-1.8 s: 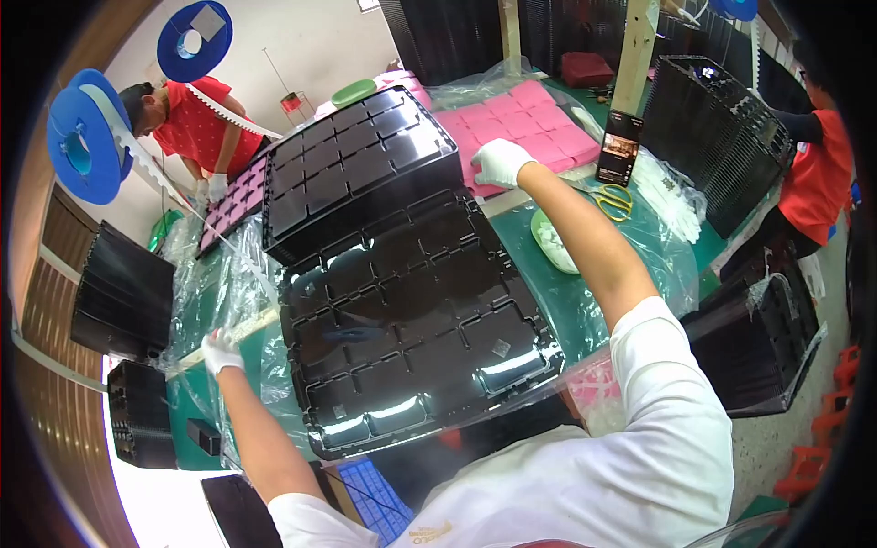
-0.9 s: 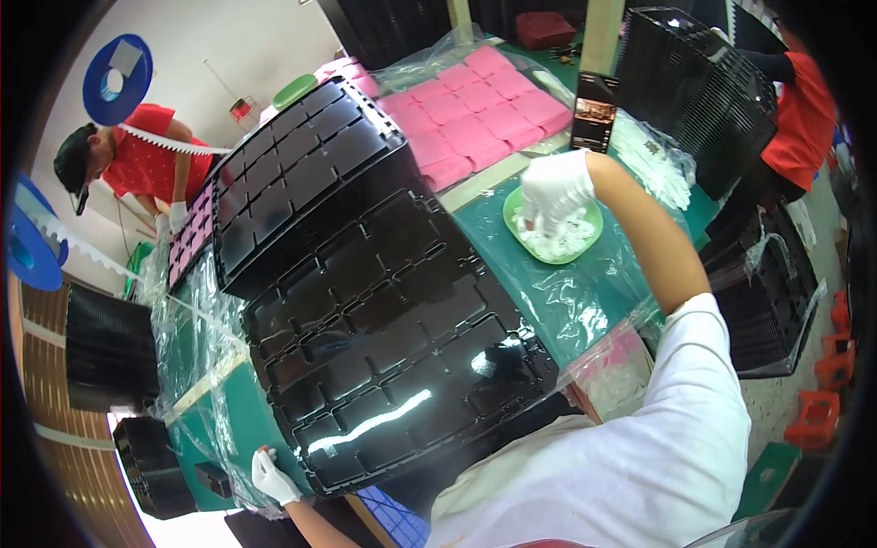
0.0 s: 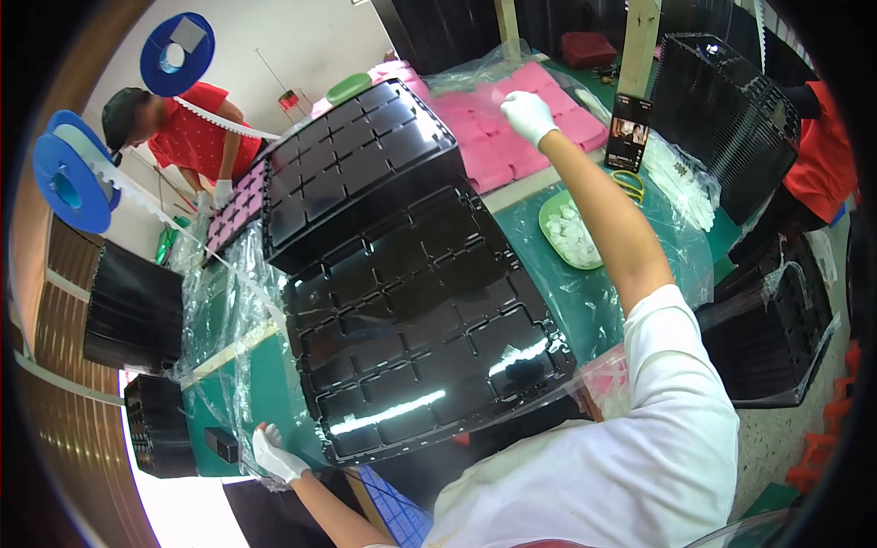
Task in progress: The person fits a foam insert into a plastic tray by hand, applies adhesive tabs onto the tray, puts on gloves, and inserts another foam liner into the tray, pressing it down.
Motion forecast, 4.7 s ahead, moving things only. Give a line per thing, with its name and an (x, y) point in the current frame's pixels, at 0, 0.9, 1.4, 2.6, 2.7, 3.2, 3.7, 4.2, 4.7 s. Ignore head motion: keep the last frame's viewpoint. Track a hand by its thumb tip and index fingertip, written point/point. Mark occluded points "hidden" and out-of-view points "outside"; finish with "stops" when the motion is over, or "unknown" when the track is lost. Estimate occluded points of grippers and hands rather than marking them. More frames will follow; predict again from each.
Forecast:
pink foam liner sheet: (510, 126) (482, 377) (457, 397) (418, 328) (418, 326) (390, 332) (379, 328) (352, 297) (334, 260)
left hand: (254, 430)/(263, 422) (357, 346)/(360, 315) (324, 371)/(326, 357) (310, 352)/(311, 349) (315, 351)/(311, 348) (324, 356)/(312, 345) (324, 348)/(311, 336) (329, 358)/(323, 351) (326, 366)/(323, 363)
right hand: (503, 105)/(504, 109) (629, 327)/(652, 273) (513, 327)/(497, 261) (480, 284)/(452, 243) (478, 284)/(454, 252) (476, 282)/(448, 254) (494, 275)/(472, 238) (500, 276)/(474, 236) (524, 276)/(505, 228)

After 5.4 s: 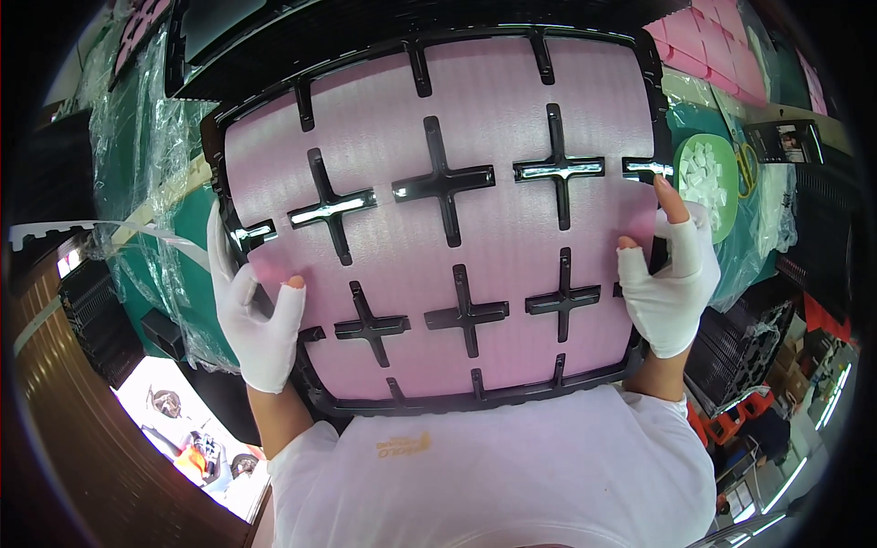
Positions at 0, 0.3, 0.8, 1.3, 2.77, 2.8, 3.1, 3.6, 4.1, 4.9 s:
pink foam liner sheet: (455, 251) (454, 252) (453, 252) (456, 251) (456, 236) (457, 236) (456, 237) (452, 244) (459, 242) (454, 225)
left hand: (298, 274)/(285, 263) (295, 271)/(283, 258) (292, 271)/(285, 252) (294, 269)/(285, 254) (463, 262)/(483, 116) (461, 263)/(483, 117) (459, 261)/(486, 117) (366, 247)/(299, 141) (362, 242)/(289, 127) (339, 234)/(273, 143)
right hand: (642, 237)/(654, 175) (627, 241)/(650, 177) (635, 239)/(648, 175) (629, 238)/(657, 173) (553, 261)/(570, 102) (548, 262)/(563, 104) (541, 217)/(567, 73) (553, 226)/(582, 97) (553, 198)/(594, 63) (568, 178)/(605, 81)

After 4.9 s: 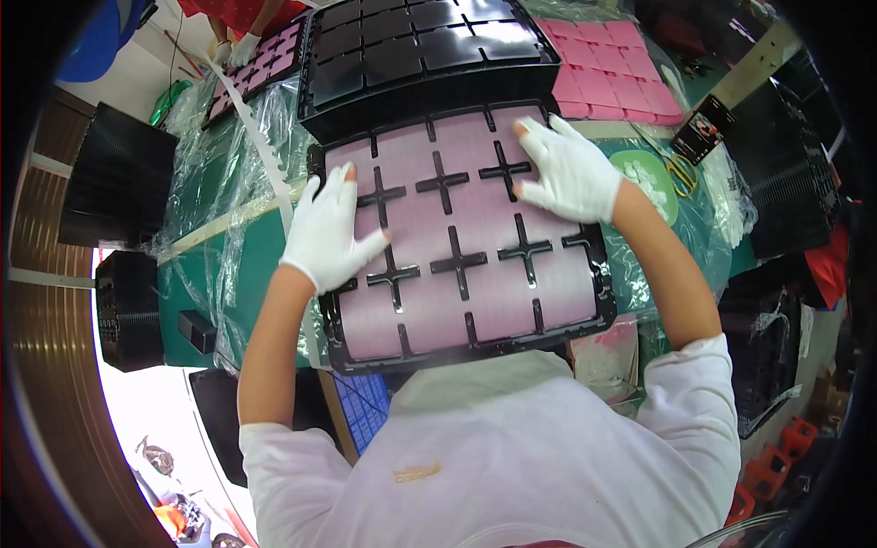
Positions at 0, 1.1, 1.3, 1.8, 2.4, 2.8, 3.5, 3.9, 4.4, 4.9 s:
black plastic tray: (449, 223) (449, 223) (449, 223) (449, 223) (447, 224) (434, 220) outside (537, 41) (416, 34) (432, 18)
left hand: (377, 231)/(349, 166) (393, 377)/(371, 304) (397, 370)/(376, 294) (391, 407)/(371, 327) (371, 371)/(373, 342) (422, 363)/(370, 335) unknown
right hand: (515, 186)/(528, 128) (567, 381)/(564, 283) (564, 347)/(553, 263) (579, 372)/(566, 294) (576, 329)/(578, 316) (620, 328)/(621, 308) (712, 104)/(716, 83) (675, 79)/(664, 75) outside/(524, 19) outside/(531, 6)

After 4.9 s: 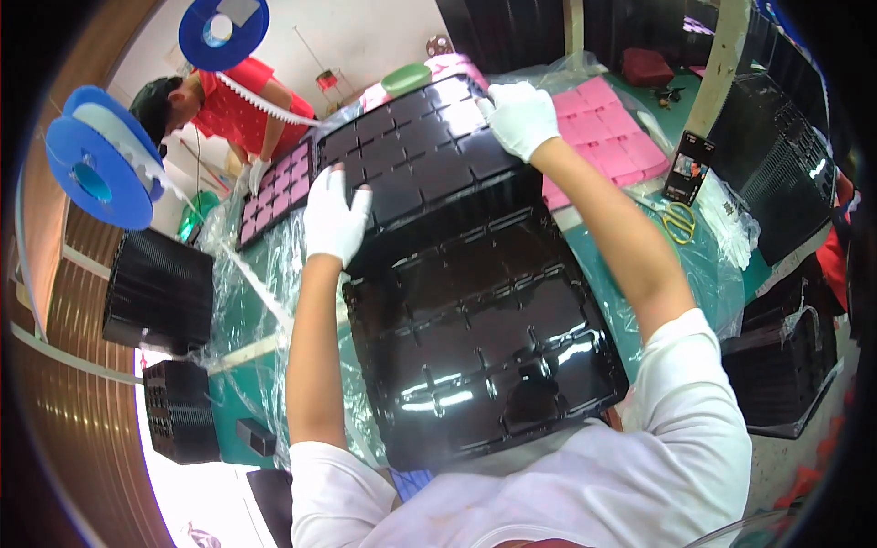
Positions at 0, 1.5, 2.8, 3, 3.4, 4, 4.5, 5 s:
black plastic tray: (418, 148) (405, 170) stops
long white strip of adhesive tabs: (240, 267) (361, 376) (376, 341) (381, 345) (405, 333) (413, 279) (406, 310) (414, 330)
small white adhesive tab: hidden hidden hidden hidden (434, 401) (373, 307) stops
left hand: (368, 191)/(342, 168) (478, 426)/(478, 424) (486, 434)/(488, 432) (490, 435)/(490, 431) (489, 432)/(490, 431) (493, 428)/(492, 426) (487, 430)/(487, 430) (442, 429)/(441, 427)
right hand: (482, 107)/(499, 108) (584, 365)/(594, 351) (539, 225)/(537, 203) (496, 301)/(488, 279) (452, 384)/(468, 389) (385, 288)/(379, 284) (444, 405)/(463, 399) (468, 408)/(490, 423)

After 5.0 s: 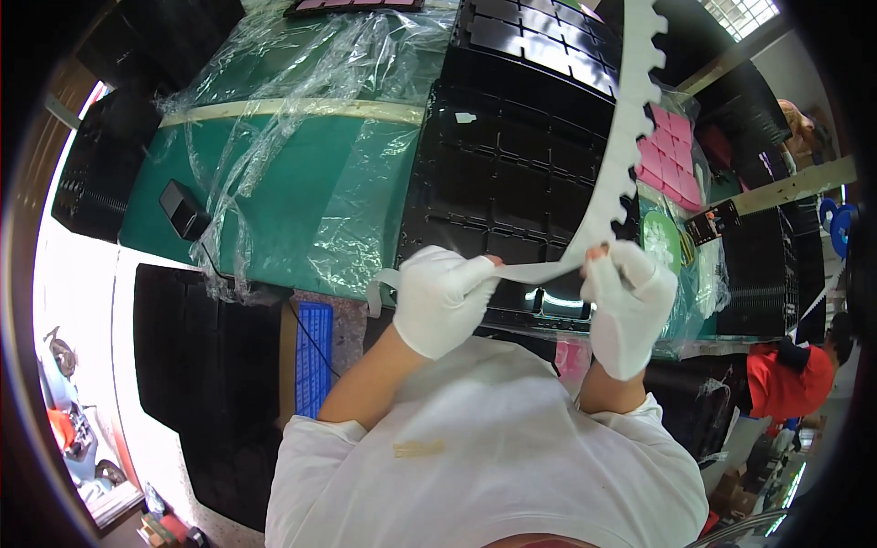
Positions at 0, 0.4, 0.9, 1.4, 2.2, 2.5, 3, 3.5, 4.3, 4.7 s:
long white strip of adhesive tabs: (623, 144) (586, 137) (596, 114) (522, 72) (570, 27) stops
piece of white backing paper: hidden (434, 222) (534, 142) (568, 82) (218, 129) (409, 441) (628, 445) (593, 371) hidden hidden
left hand: (487, 275)/(493, 270) (386, 226)/(385, 229) (506, 189)/(519, 195) (517, 128)/(518, 135) (324, 357)/(330, 275) (252, 446)/(244, 411) (619, 442)/(619, 442) (563, 413)/(568, 406) (563, 408)/(566, 402) (553, 363)/(546, 358)
right hand: (589, 249)/(595, 277) (579, 258)/(564, 287) (533, 253)/(550, 233) (452, 246)/(472, 254) (370, 399)/(340, 368) (538, 405)/(533, 362) (648, 430)/(628, 399) (579, 372)/(572, 378) (567, 383)/(566, 385) (569, 365)/(564, 372)

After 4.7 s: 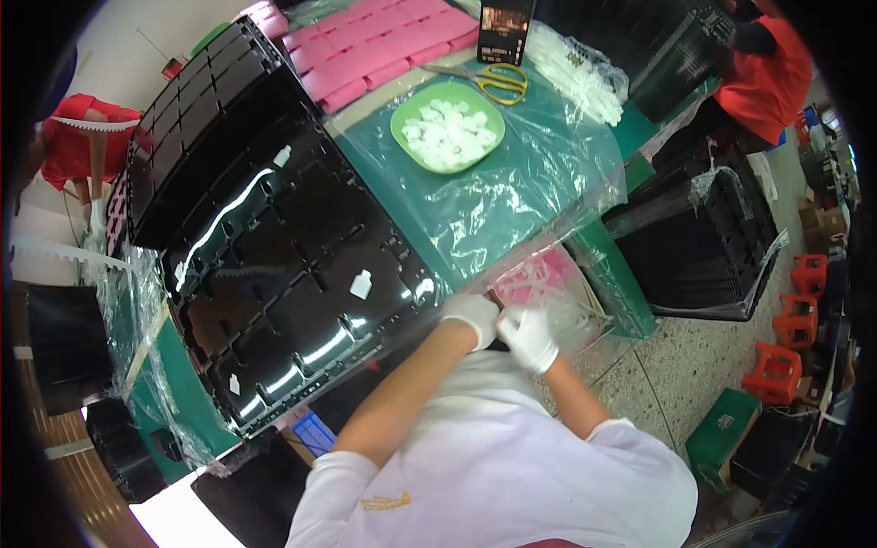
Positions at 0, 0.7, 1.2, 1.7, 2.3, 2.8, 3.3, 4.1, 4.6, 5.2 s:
left hand: (485, 327)/(480, 324) (502, 309)/(502, 307) (504, 302)/(504, 298) unknown
right hand: (500, 318)/(506, 324) (508, 293)/(517, 301) (500, 296)/(506, 297) (493, 304)/(498, 304) (500, 311)/(502, 311) (499, 308)/(502, 313) (499, 312)/(503, 312) (497, 315)/(496, 312) (498, 313)/(499, 314) (494, 307)/(498, 307)

